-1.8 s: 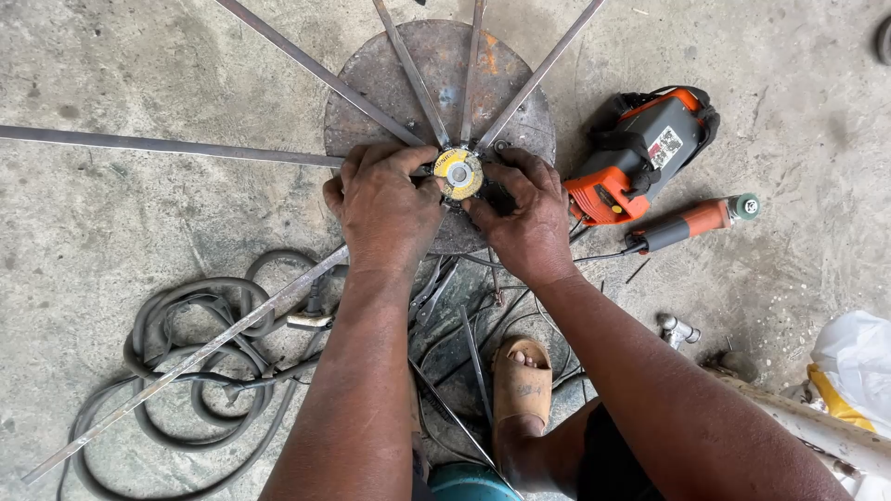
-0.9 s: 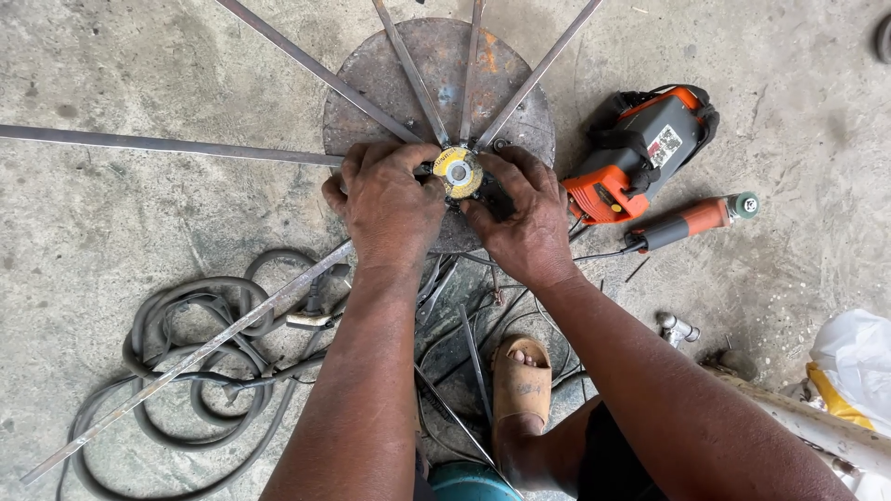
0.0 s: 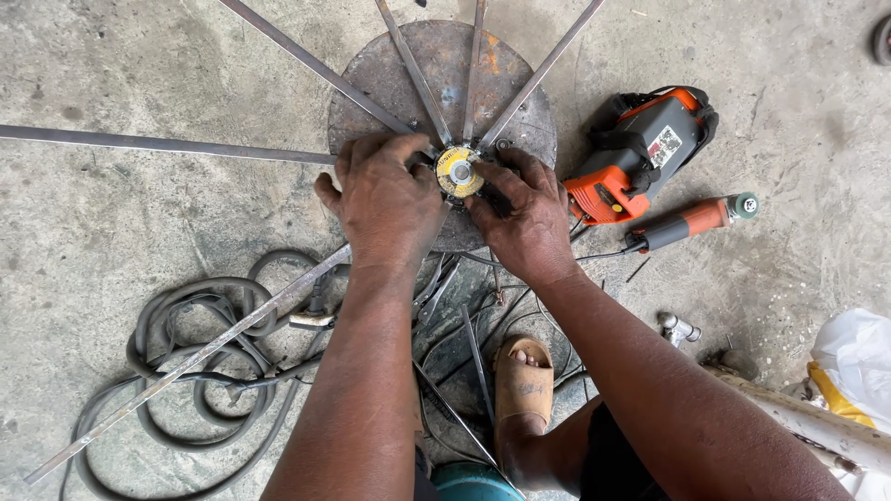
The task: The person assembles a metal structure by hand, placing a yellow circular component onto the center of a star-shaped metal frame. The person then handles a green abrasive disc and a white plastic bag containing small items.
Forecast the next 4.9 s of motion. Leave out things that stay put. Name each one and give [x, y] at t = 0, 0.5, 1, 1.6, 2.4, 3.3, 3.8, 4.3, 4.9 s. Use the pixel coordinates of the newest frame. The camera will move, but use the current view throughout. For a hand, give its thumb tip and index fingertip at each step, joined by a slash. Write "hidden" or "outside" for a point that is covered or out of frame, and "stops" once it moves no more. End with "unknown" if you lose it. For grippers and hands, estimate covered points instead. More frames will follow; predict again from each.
left hand: [420, 170]/[428, 142] [383, 155]/[386, 125] [411, 168]/[419, 138] [441, 175]/[441, 144] [442, 179]/[445, 149] [430, 176]/[442, 153] [402, 149]/[399, 118] [386, 218]/[391, 184] [436, 241]/[420, 175]
right hand: [468, 201]/[476, 163] [470, 203]/[477, 163] [478, 200]/[495, 155] [478, 200]/[493, 158] [472, 194]/[490, 158] [469, 196]/[490, 160] [540, 152]/[549, 129] [570, 164]/[574, 145] [525, 201]/[529, 179]

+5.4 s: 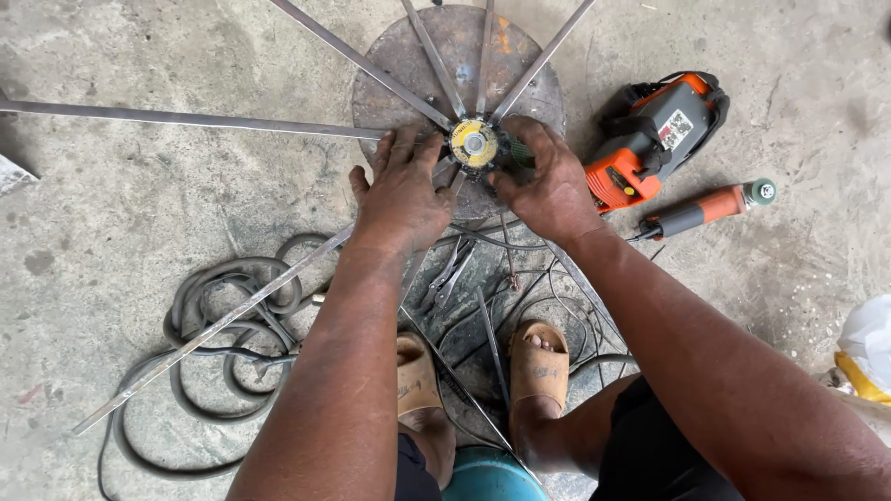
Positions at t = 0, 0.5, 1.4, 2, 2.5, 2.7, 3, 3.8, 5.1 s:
right hand: [491, 178]/[503, 122] [481, 177]/[490, 138] [481, 169]/[487, 143] [481, 169]/[487, 141] [481, 171]/[495, 129] [481, 170]/[499, 127] [480, 170]/[499, 128] [494, 158]/[501, 126] [484, 170]/[497, 129]

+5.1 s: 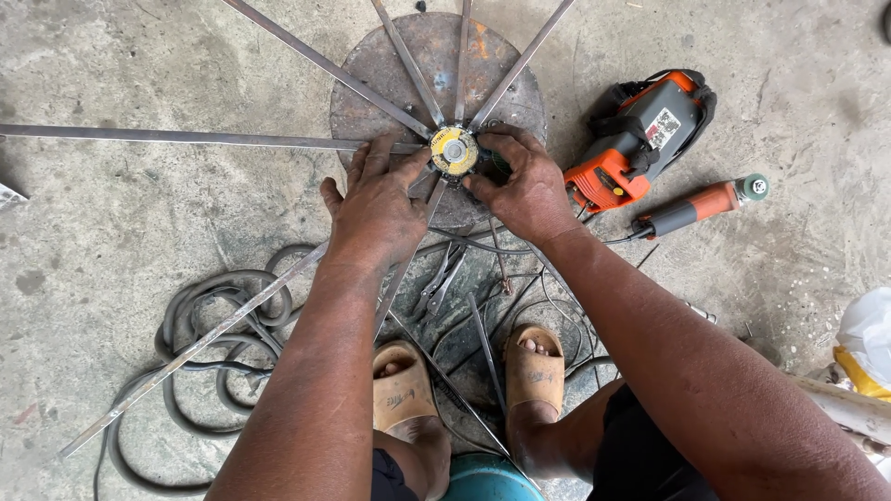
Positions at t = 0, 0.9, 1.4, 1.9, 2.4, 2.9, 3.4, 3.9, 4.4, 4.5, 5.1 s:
left hand: [419, 209]/[429, 154] [425, 209]/[433, 155] [425, 211]/[434, 156] [423, 210]/[433, 156] [422, 209]/[434, 155] [399, 191]/[400, 140] [421, 199]/[419, 144] [422, 199]/[425, 142] [422, 197]/[426, 147] stops

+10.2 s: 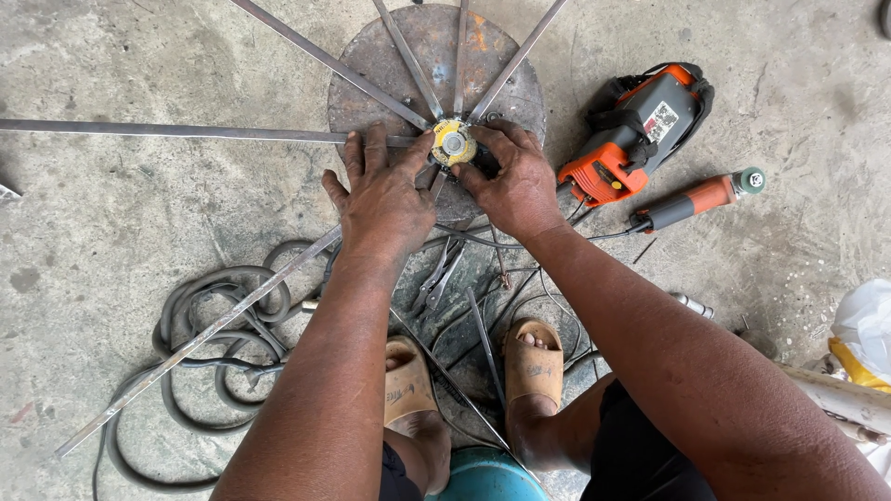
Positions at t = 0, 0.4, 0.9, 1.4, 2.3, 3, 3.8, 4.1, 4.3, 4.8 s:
left hand: [420, 197]/[429, 136] [421, 197]/[430, 136] [420, 197]/[429, 136] [420, 196]/[427, 135] [587, 315]/[617, 216] [757, 392]/[681, 250] [697, 341]/[599, 234] [689, 327]/[586, 220] [681, 317]/[586, 220] [667, 311]/[579, 226]
right hand: [455, 168]/[472, 130] [456, 168]/[472, 129] [456, 168]/[472, 129] [455, 168]/[471, 129] [532, 106]/[541, 86] [714, 146]/[671, 133] [598, 166]/[556, 185] [587, 167]/[547, 189] [579, 168]/[543, 187] [564, 178]/[534, 189]

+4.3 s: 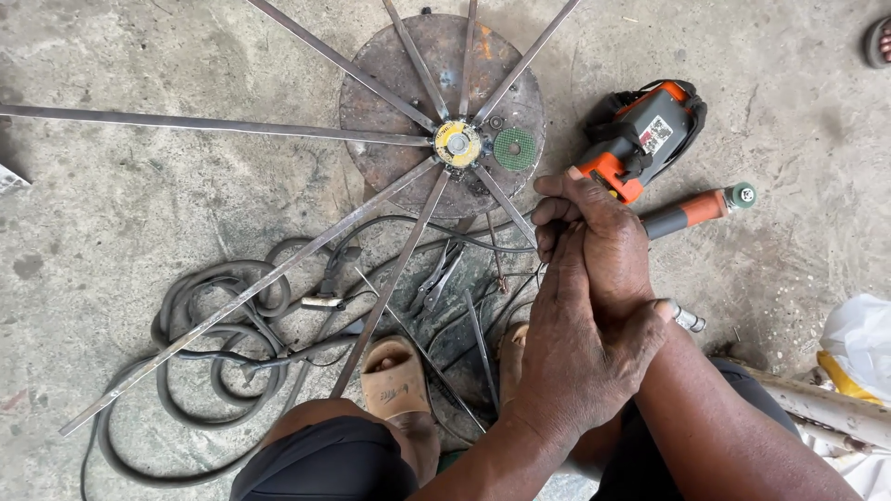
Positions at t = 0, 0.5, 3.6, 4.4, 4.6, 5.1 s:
left hand: [666, 309]/[578, 218] [654, 304]/[572, 224] [121, 278]/[173, 330] [677, 329]/[621, 218] [664, 317]/[603, 229] [642, 301]/[585, 241]
right hand: [573, 170]/[539, 188] [559, 179]/[530, 190] [691, 130]/[630, 125] [611, 145]/[578, 159] [576, 156]/[553, 171] [541, 163]/[532, 180]

